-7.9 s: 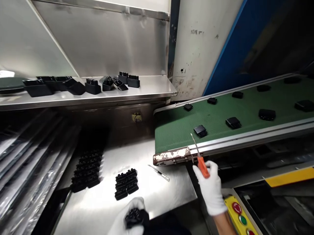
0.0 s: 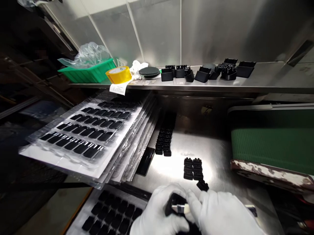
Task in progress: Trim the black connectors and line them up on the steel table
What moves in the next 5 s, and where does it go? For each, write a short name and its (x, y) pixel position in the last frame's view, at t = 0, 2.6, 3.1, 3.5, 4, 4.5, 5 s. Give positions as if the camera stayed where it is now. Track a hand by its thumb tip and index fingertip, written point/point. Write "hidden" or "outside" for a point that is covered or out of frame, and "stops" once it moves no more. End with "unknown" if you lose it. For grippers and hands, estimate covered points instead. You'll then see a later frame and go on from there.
slim metal trimming knife: (196, 209) hidden hidden (238, 186) (226, 185) (227, 196) outside
black plastic connector: (176, 205) hidden hidden (190, 182) stops
black plastic connector: hidden outside outside (223, 158) (172, 200) (176, 213) outside
black plastic connector: hidden outside outside (227, 203) (203, 191) stops
left hand: (197, 230)/(188, 208) outside outside (236, 168)/(228, 158) (172, 194)/(175, 189) outside/(189, 222) outside
right hand: (198, 205)/(189, 196) outside outside (225, 198)/(224, 196) (222, 188)/(223, 184) (223, 197)/(217, 188) outside/(203, 229)

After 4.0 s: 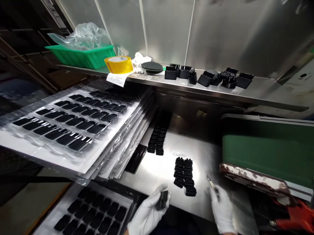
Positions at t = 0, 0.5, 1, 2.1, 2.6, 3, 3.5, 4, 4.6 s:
slim metal trimming knife: (212, 186) (215, 196) (197, 234) (185, 228) (219, 196) (214, 188) (213, 187) (217, 196) (217, 196)
black plastic connector: (162, 199) (171, 211) outside (170, 222) (169, 203) (178, 200) (181, 203) (177, 195) (178, 185)
left hand: (163, 192)/(166, 188) outside/(181, 221) outside/(180, 234) outside/(185, 227) (170, 201)/(178, 202) (172, 186)/(186, 192) (174, 185)/(190, 190) (179, 187)/(182, 199) (182, 199)/(175, 169)
right hand: (209, 188)/(210, 185) (212, 197)/(206, 189) outside/(196, 227) (192, 233)/(183, 208) (218, 191)/(215, 188) (215, 194)/(214, 182) (211, 199)/(208, 189) (193, 197)/(198, 180) (187, 198)/(195, 172)

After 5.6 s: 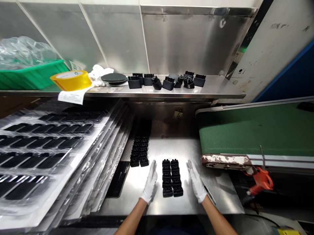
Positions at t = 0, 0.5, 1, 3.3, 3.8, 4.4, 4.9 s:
slim metal trimming knife: (209, 193) (209, 193) (209, 193) (209, 193) (209, 193) (209, 193) (203, 182)
black plastic connector: hidden hidden hidden (301, 94) outside (166, 225) (140, 211)
black plastic connector: hidden hidden hidden outside (294, 159) (191, 201) (173, 209)
left hand: (156, 172)/(155, 163) (160, 153)/(165, 152) (167, 151)/(173, 153) (311, 92)/(302, 97) outside (164, 220)/(169, 216) (141, 209)/(147, 198)

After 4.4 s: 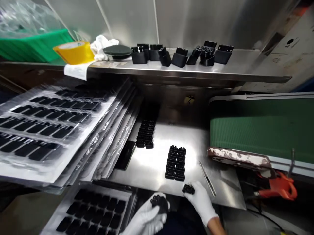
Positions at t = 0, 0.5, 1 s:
slim metal trimming knife: (208, 179) (204, 171) (187, 224)
black plastic connector: (160, 204) (138, 187) outside
black plastic connector: (188, 189) (168, 192) (168, 192)
left hand: (159, 200)/(164, 197) (138, 186)/(145, 177) outside
right hand: (187, 192)/(187, 188) (202, 176)/(206, 172) outside/(170, 208)

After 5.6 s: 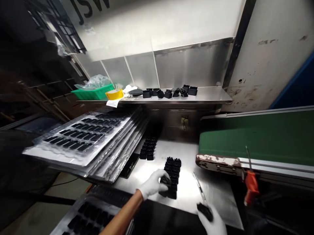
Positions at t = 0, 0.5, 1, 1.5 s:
black plastic connector: (172, 195) (172, 195) (181, 202) hidden
black plastic connector: (165, 181) (152, 175) (152, 175) hidden
left hand: (168, 193)/(170, 184) (150, 186)/(150, 172) (168, 197)/(167, 189) unknown

